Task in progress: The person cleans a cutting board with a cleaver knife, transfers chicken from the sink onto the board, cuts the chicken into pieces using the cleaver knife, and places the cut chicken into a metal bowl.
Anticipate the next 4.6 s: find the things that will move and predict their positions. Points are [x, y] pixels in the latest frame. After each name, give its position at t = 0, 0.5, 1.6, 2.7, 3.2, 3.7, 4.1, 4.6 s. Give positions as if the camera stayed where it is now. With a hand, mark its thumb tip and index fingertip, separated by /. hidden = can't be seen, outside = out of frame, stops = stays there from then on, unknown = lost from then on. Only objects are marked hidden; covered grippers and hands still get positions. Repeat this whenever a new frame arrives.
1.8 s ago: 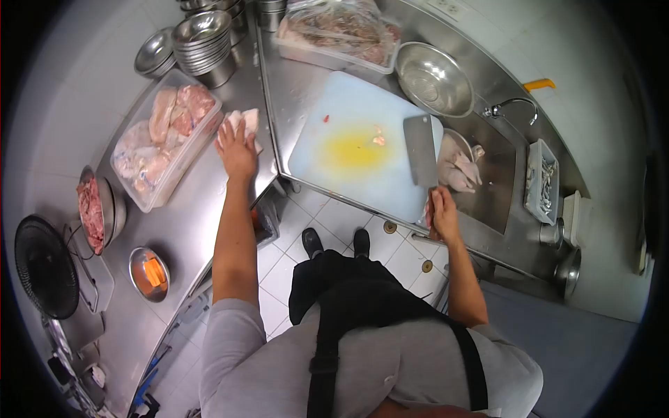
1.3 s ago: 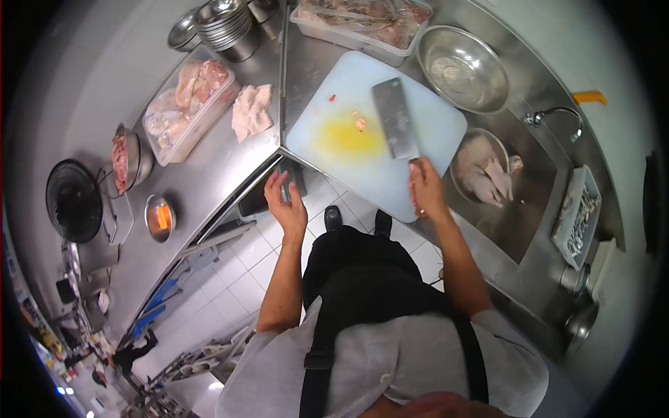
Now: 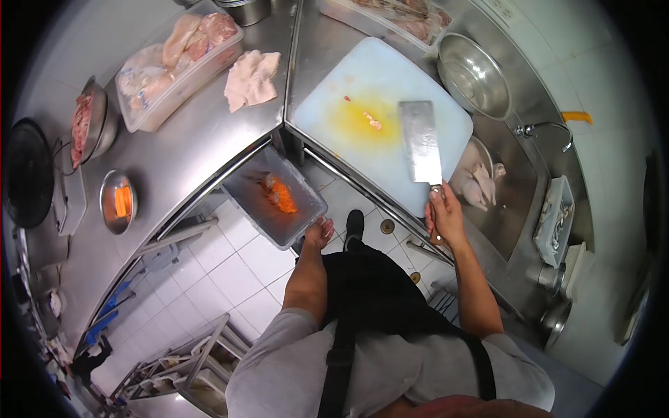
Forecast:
cleaver with wooden handle: [422, 153] [352, 158] [384, 112] stops
large raw chicken piece: [482, 182] [482, 182] [482, 182] [482, 182] [482, 182] [480, 168] [485, 160] [500, 173]
left hand: [320, 216]/[323, 217] [273, 271]/[275, 272] [282, 273]/[285, 276] [386, 221]/[377, 225] [336, 236]/[335, 241] [315, 224]/[310, 219] [305, 300]/[299, 300] [328, 275]/[325, 273]
right hand: [432, 193]/[432, 178] [384, 194]/[380, 179] [409, 159]/[400, 136] [484, 230]/[484, 222] [474, 187]/[479, 180] [471, 166]/[480, 153] [485, 165]/[492, 155] [502, 177]/[512, 171]

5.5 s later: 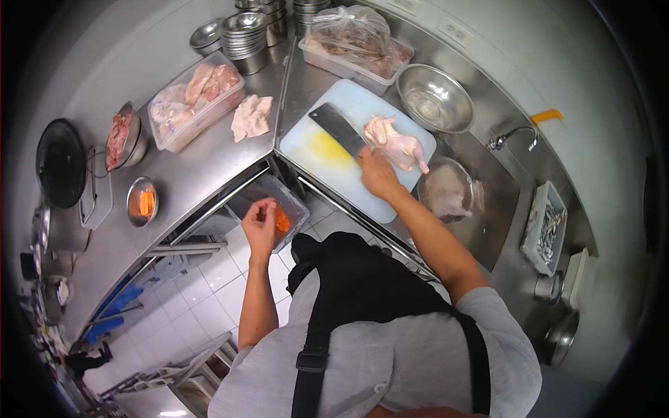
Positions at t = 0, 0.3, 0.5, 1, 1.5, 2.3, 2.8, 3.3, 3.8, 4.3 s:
cleaver with wooden handle: [343, 134] [363, 139] [433, 166] [414, 171] [397, 174] [404, 168] [385, 141] [378, 87] [376, 83] [369, 141]
large raw chicken piece: [395, 143] [395, 143] [399, 147] [393, 148] [399, 145] [405, 146] [400, 144] [374, 133] [370, 136] [387, 129]
left hand: [272, 202]/[272, 198] [321, 154]/[321, 144] [381, 144]/[384, 124] [379, 159]/[370, 152] [373, 158]/[367, 150] [382, 162]/[378, 157] [377, 165]/[377, 158] [355, 157]/[349, 154] [352, 160]/[346, 157] [325, 132]/[331, 140]
right hand: [362, 171]/[366, 156] [389, 193]/[390, 170] [436, 198]/[434, 195] [431, 200]/[433, 198] [417, 204]/[419, 200] [425, 199]/[427, 197] [409, 170]/[408, 163] [399, 131]/[402, 125] [389, 127]/[392, 124] [391, 163]/[392, 159]

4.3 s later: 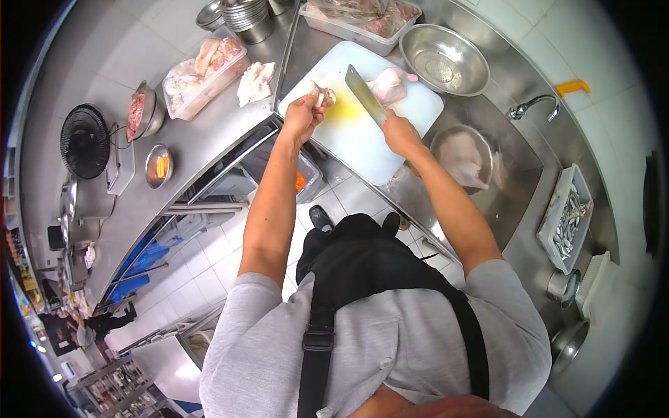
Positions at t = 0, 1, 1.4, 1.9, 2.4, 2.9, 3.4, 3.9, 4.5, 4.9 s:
cleaver with wooden handle: [369, 101] [352, 121] [340, 114] [307, 86] [344, 89] [344, 90] [322, 106] [300, 69] [305, 102] [366, 94]
raw chicken wing: [324, 97] [321, 122] [308, 120] [304, 119] [322, 117] [312, 122] [305, 126] [308, 116] [299, 128] [327, 112]
left hand: [313, 92]/[321, 100] [297, 120]/[296, 116] [283, 105]/[278, 105] [281, 110]/[277, 112] [303, 113]/[299, 114] [296, 119]/[292, 120] [296, 122]/[293, 126] [308, 132]/[305, 131] [301, 132]/[299, 136] [273, 141]/[266, 141]
right hand: [386, 123]/[389, 119] [375, 143]/[378, 138] [362, 140]/[368, 138] [328, 120]/[336, 116] [363, 109]/[369, 107] [358, 112]/[365, 107] [342, 126]/[348, 119] [322, 97]/[328, 91] [325, 120]/[330, 115] [377, 123]/[379, 123]

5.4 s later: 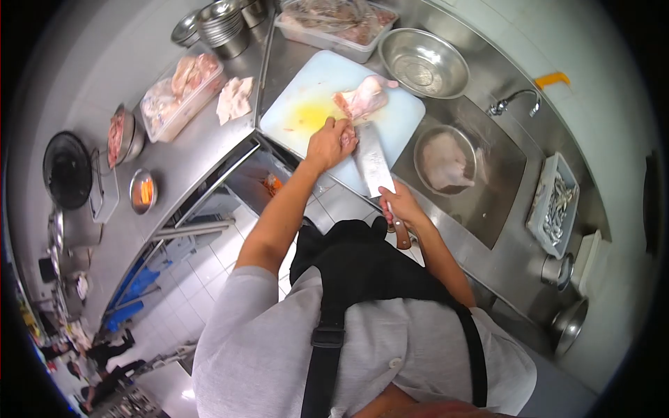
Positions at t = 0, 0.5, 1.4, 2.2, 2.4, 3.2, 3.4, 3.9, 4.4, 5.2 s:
cleaver with wooden handle: [375, 169] [455, 160] [447, 191] [407, 143] [388, 128] [347, 89] [351, 100] [342, 95] [341, 95] [353, 114]
large raw chicken piece: [365, 98] [365, 98] [363, 102] [359, 107] [353, 109] [354, 101] [360, 107] stops
raw chicken wing: [347, 136] [433, 64] stops
raw chicken leg piece: hidden hidden hidden hidden hidden hidden hidden [329, 116] [328, 115] [314, 117]
left hand: [355, 140]/[348, 123] [383, 88]/[369, 82] [372, 99]/[354, 90] [351, 112]/[335, 110] [353, 114]/[336, 115] [335, 101]/[329, 113] [323, 104]/[322, 125] [327, 111]/[322, 129] [322, 111]/[319, 127] [312, 114]/[300, 112]
right hand: [381, 189]/[381, 191] [454, 184]/[452, 186] [446, 216]/[443, 218] [412, 170]/[410, 175] [394, 153]/[394, 160] [358, 117]/[362, 116] [363, 123]/[368, 119] [354, 124]/[357, 116] [356, 125]/[360, 112] [368, 142]/[371, 139]

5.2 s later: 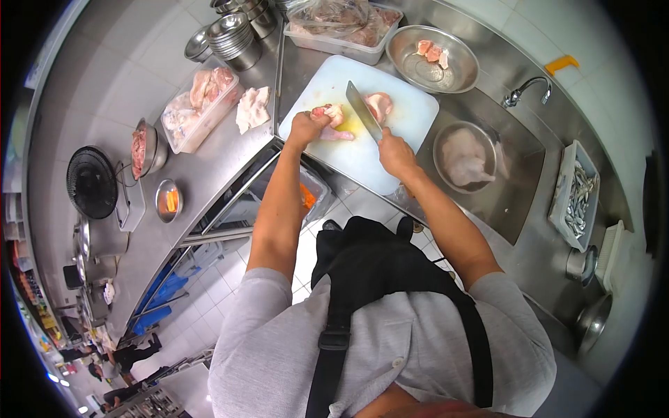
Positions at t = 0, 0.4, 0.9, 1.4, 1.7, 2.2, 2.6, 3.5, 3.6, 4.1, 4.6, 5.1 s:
cleaver with wooden handle: [367, 116] [370, 117] [367, 130] [351, 126] [370, 113] [347, 112] [323, 123] [326, 124] [324, 123] [331, 106] [322, 119] [305, 87]
raw chicken leg piece: [329, 121] [331, 125] [335, 130] [317, 132] [329, 129] [331, 131] [327, 133] [334, 131] [336, 131] [337, 133] [350, 109] [350, 109]
left hand: [327, 118]/[316, 117] [330, 143]/[326, 128] [329, 128]/[318, 127] [315, 124]/[302, 119] [309, 122]/[296, 111] [310, 141]/[308, 135] [306, 144]/[301, 138] [309, 145]/[309, 139] [311, 148]/[311, 143] [320, 150]/[315, 147] [320, 150]/[315, 148] [310, 156]/[307, 154]
right hand: [383, 142]/[386, 139] [386, 141]/[390, 138] [385, 150]/[391, 148] [369, 146]/[374, 140] [386, 136]/[392, 130] [367, 140]/[371, 133] [348, 146]/[353, 142] [349, 141]/[353, 132] [349, 143]/[353, 135] [350, 126]/[355, 119] [344, 134]/[350, 128] [324, 117]/[331, 112]

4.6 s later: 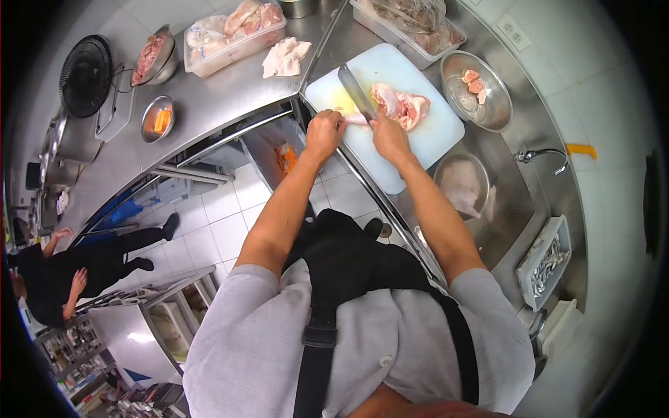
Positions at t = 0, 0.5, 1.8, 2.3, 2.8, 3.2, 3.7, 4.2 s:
cleaver with wooden handle: [360, 97] [371, 60] [447, 177] [458, 202] [420, 174] [374, 120] [371, 117] [373, 96]
large raw chicken piece: [412, 110] [412, 110] [412, 110] [412, 110] [412, 110] [412, 110] [412, 110] [425, 100]
raw chicken leg piece: [385, 100] [385, 100] [385, 100] [385, 100] [381, 85] [392, 83] [355, 75] [342, 79]
left hand: [345, 125]/[341, 122] [335, 127]/[332, 124] [385, 125]/[381, 109] [417, 81]/[423, 69] [380, 91]/[374, 92] [384, 84]/[382, 85] [352, 72]/[344, 71] [432, 106]/[418, 85]
right hand: [375, 120]/[381, 117] [378, 97]/[383, 95] [445, 197]/[441, 202] [451, 223]/[447, 224] [426, 203]/[424, 204] [385, 135]/[388, 136] [378, 140]/[380, 142] [369, 131]/[372, 129]

